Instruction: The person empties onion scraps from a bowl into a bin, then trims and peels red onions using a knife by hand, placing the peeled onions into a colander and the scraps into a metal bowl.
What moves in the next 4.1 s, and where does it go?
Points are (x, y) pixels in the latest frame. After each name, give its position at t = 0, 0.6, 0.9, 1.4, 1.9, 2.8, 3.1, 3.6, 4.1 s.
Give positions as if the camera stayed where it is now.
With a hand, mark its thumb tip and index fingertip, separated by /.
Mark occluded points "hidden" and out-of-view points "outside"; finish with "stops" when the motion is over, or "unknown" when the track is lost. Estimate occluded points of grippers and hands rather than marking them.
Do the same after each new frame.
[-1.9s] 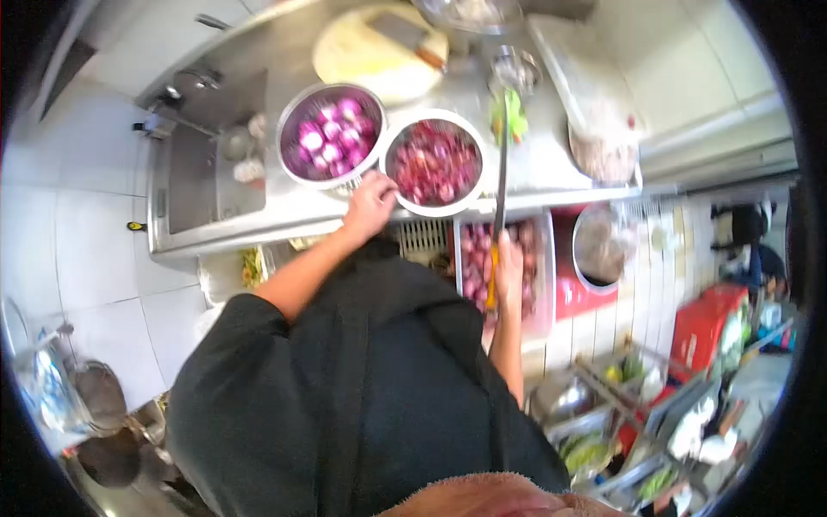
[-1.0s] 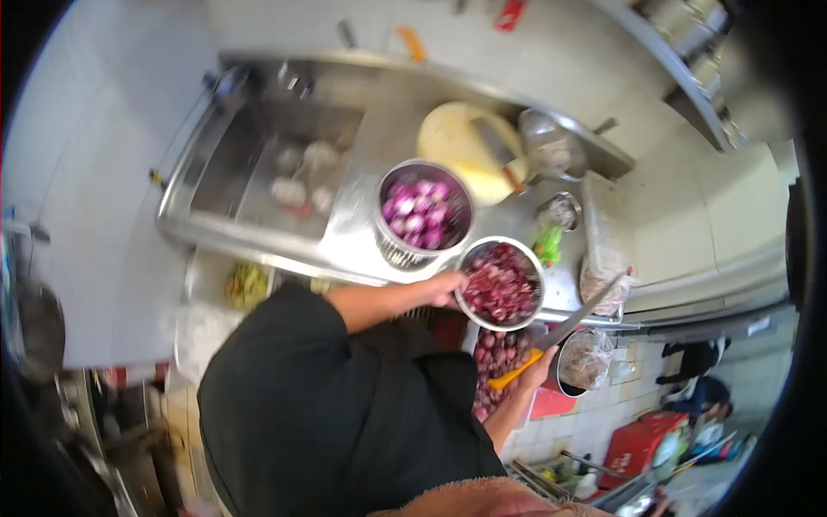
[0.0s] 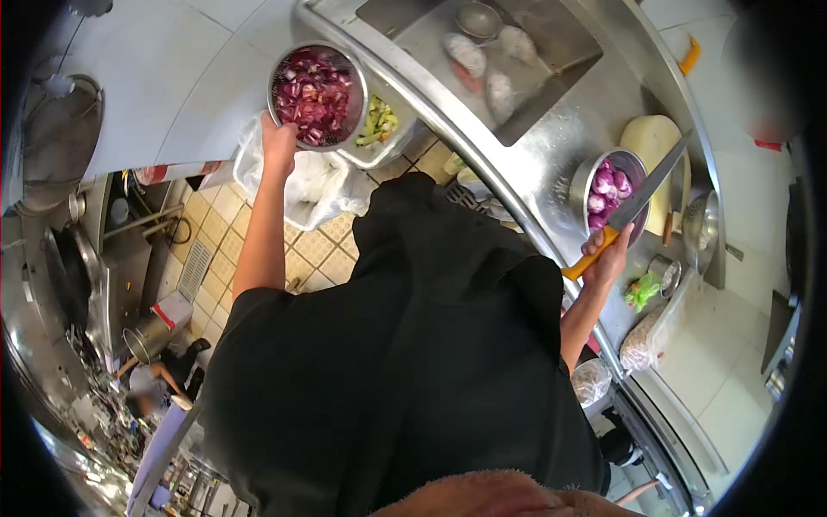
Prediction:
shallow metal strainer bowl: (317, 97) (299, 76) (261, 61) (296, 53) (303, 62) (606, 284) (610, 276) stops
long knife with yellow handle: (632, 207) (622, 191) (624, 203) (616, 201) (617, 230) (548, 372) (564, 361) (570, 356) (560, 346)
pile of red onion scraps: (313, 96) (343, 110) (363, 120) stops
piece of onion skin: hidden hidden hidden hidden hidden hidden (624, 244) (626, 219) hidden
left hand: (294, 127)/(283, 108) (296, 103)/(282, 77) (269, 99)/(241, 71) (294, 100)/(270, 74) (275, 87)/(259, 62) (604, 283)/(603, 275) (622, 251)/(614, 243) (630, 215)/(629, 211) (377, 117)/(383, 96)
right hand: (632, 226)/(607, 232) (618, 224)/(595, 234) (614, 238)/(592, 252) (612, 227)/(590, 240) (598, 249)/(587, 247) (537, 366)/(529, 368) (549, 358)/(541, 360) (557, 348)/(549, 353) (552, 336)/(544, 340)

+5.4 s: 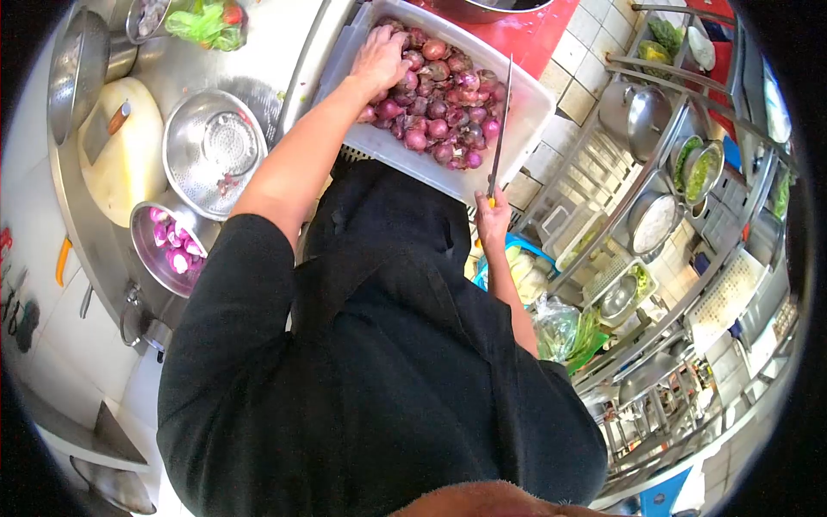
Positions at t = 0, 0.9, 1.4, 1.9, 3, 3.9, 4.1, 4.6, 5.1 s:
long knife with yellow handle: (499, 145) (516, 140) (528, 162) (508, 111) (170, 232) (157, 219) (152, 218) (157, 193) (147, 247)
red onion: hidden hidden (479, 76) (398, 129) (170, 243) (184, 237) (181, 237) (169, 248) (161, 246)
left hand: (409, 64)/(403, 31) (431, 47)/(428, 38) (488, 84)/(484, 74) (396, 148)/(401, 106) (166, 249)/(166, 230) (187, 246)/(176, 220) (180, 246)/(173, 217) (168, 260)/(156, 230) (164, 257)/(150, 230)
right hand: (479, 194)/(489, 179) (488, 188)/(501, 172) (493, 187)/(505, 176) (473, 175)/(488, 151) (217, 262)/(222, 223) (170, 228)/(204, 241) (166, 226)/(203, 241) (180, 228)/(196, 185) (190, 272)/(193, 231)

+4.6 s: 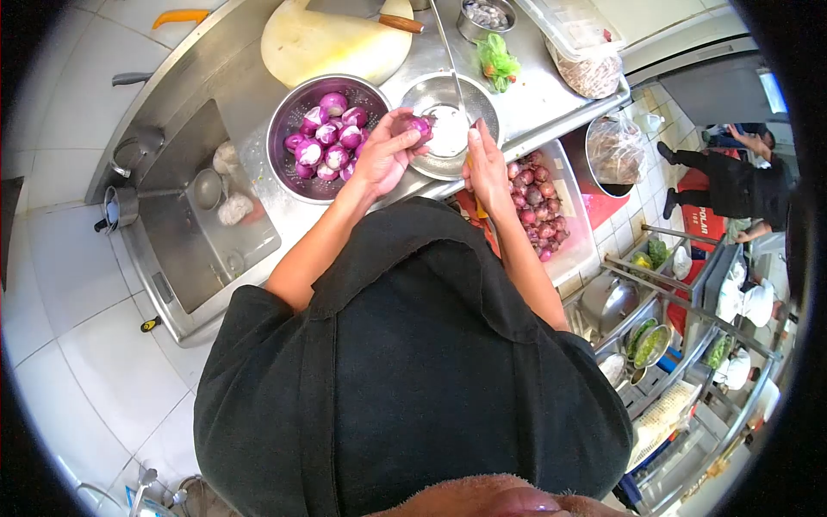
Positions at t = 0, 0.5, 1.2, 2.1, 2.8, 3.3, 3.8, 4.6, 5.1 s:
long knife with yellow handle: (461, 101) (403, 107) (448, 101) (460, 110) (425, 101) (440, 93) (439, 93) (456, 81) (477, 90)
red onion: (416, 131) (418, 122) (436, 130) (418, 119) (422, 130) (427, 127) (422, 132) (425, 128) (432, 135)
left hand: (413, 134)/(413, 110) (419, 129)/(416, 104) (442, 141)/(433, 107) (402, 114)/(415, 106) (417, 122)/(432, 124) (445, 137)/(437, 113) (430, 139)/(433, 118) (436, 139)/(439, 112) (427, 140)/(441, 120)
right hand: (470, 134)/(471, 129) (446, 160)/(451, 145) (462, 121)/(451, 154) (475, 127)/(469, 161) (451, 138)/(442, 129) (468, 130)/(455, 158) (466, 129)/(446, 151) (478, 117)/(463, 148) (489, 111)/(477, 145)

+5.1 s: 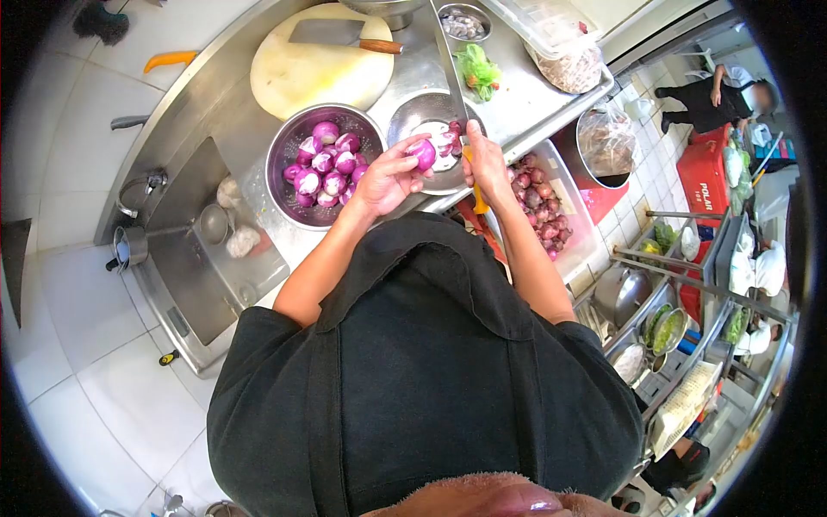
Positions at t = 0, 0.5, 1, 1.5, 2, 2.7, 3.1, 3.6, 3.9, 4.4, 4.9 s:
long knife with yellow handle: (457, 103) (402, 109) (438, 115) (461, 141) (580, 225) (563, 272) (569, 273) (544, 301) (565, 293) (573, 244) (475, 139)
red onion: (420, 154) (410, 146) (403, 168) (337, 157) hidden hidden hidden hidden hidden hidden hidden
red onion: hidden hidden hidden hidden hidden hidden hidden hidden (550, 233) (553, 192) (436, 155)
red onion: hidden hidden hidden hidden hidden hidden (537, 225) (536, 218) (535, 213) (534, 201) (423, 186)
left hand: (415, 159)/(427, 138) (424, 151)/(421, 131) (403, 179)/(405, 145) (343, 163)/(339, 138) (529, 205)/(534, 196) (537, 224)/(548, 219) (541, 224)/(541, 222) (562, 242)/(560, 227) (549, 244)/(549, 235) (553, 185)/(562, 182) (439, 165)/(442, 144)
right hand: (472, 123)/(465, 158) (438, 154)/(434, 150) (456, 139)/(451, 175) (480, 170)/(463, 187) (564, 246)/(556, 246) (551, 289)/(545, 289) (554, 286)/(547, 286) (543, 298)/(537, 298) (550, 308)/(545, 307) (548, 275)/(551, 269) (483, 198)/(494, 181)

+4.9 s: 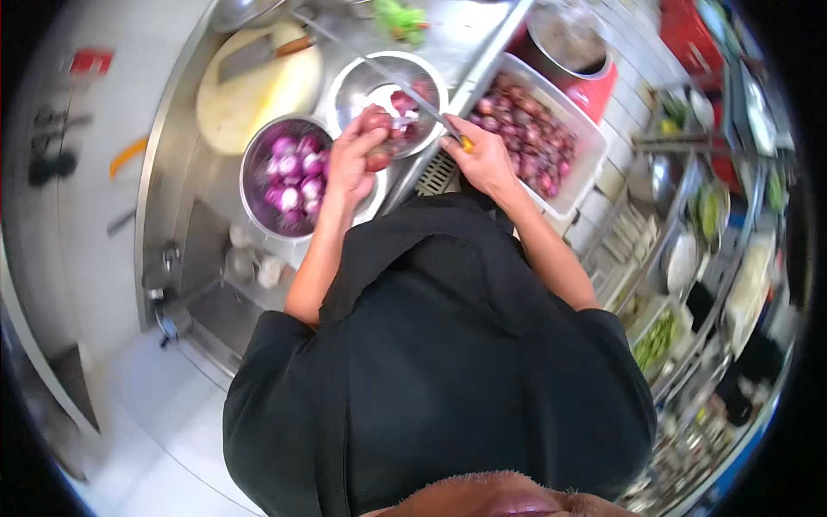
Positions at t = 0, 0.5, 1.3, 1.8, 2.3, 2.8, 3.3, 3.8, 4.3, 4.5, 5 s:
long knife with yellow handle: (407, 89) (314, 147) (326, 145) (357, 146) (344, 123) (337, 135) (352, 98) (373, 87) (373, 107) (315, 136) (367, 115)
red onion: (376, 123) (350, 133) (363, 132) (366, 141) (357, 136) (353, 138) (366, 136) (360, 129) (343, 130) (350, 129) (360, 144)
red onion: (377, 158) (358, 171) (371, 171) (371, 180) (362, 166) (361, 171) (361, 157) (367, 163) (346, 164) (356, 166) (360, 182)
left hand: (381, 131)/(379, 109) (356, 141)/(357, 126) (366, 139)/(372, 130) (370, 149)/(376, 138) (369, 142)/(366, 126) (364, 144)/(361, 130) (383, 141)/(360, 118) (368, 135)/(362, 117) (332, 132)/(349, 120) (346, 135)/(356, 124) (358, 148)/(369, 139)
right hand: (442, 143)/(450, 120) (363, 157)/(376, 128) (375, 157)/(390, 131) (402, 159)/(408, 133) (391, 143)/(393, 128) (387, 157)/(393, 137) (380, 117)/(390, 146) (396, 97)/(406, 140) (381, 118)/(383, 109) (367, 146)/(366, 119) (381, 128)/(379, 120)

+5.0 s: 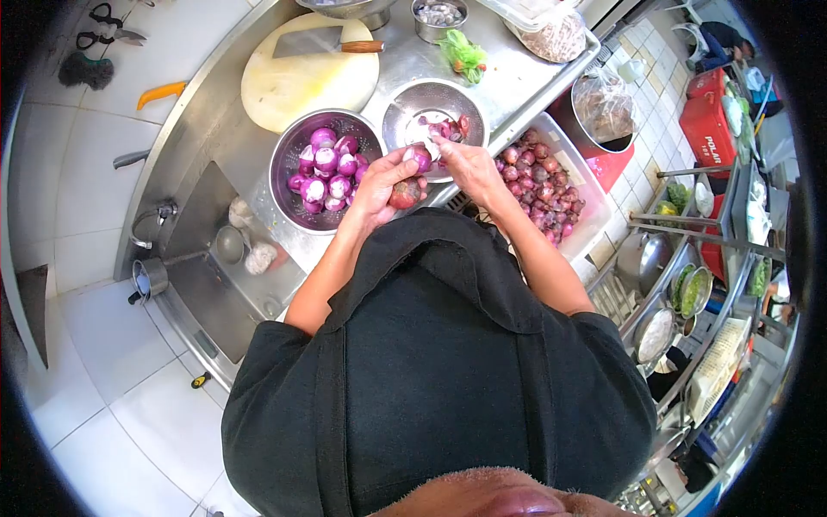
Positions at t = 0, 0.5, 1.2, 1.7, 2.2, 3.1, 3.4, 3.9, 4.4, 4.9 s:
long knife with yellow handle: (426, 133) (391, 131) (432, 96) (414, 110) (425, 128) (432, 120) (425, 125) (417, 143) (372, 148) (377, 125)
red onion: (417, 158) (410, 156) (412, 156) (407, 148) (408, 150) (400, 158) (332, 154) (321, 155) stops
red onion: (404, 193) (406, 188) (400, 186) (398, 178) (399, 183) (375, 164) (333, 189) (361, 157) (370, 141) (392, 143)
left hand: (414, 161)/(423, 155) (414, 157)/(418, 147) (407, 156)/(417, 136) (411, 153)/(407, 133) (416, 156)/(415, 142) (404, 173)/(399, 139) (339, 156)/(307, 139) (369, 166)/(358, 137) (375, 147)/(364, 127) (405, 149)/(388, 131)
right hand: (440, 149)/(433, 142) (437, 162)/(431, 150) (453, 124)/(446, 137) (447, 144)/(435, 137) (437, 146)/(430, 140) (454, 137)/(456, 166) (447, 148)/(450, 148) (421, 160)/(421, 151) (417, 173)/(424, 154) (409, 153)/(416, 134)

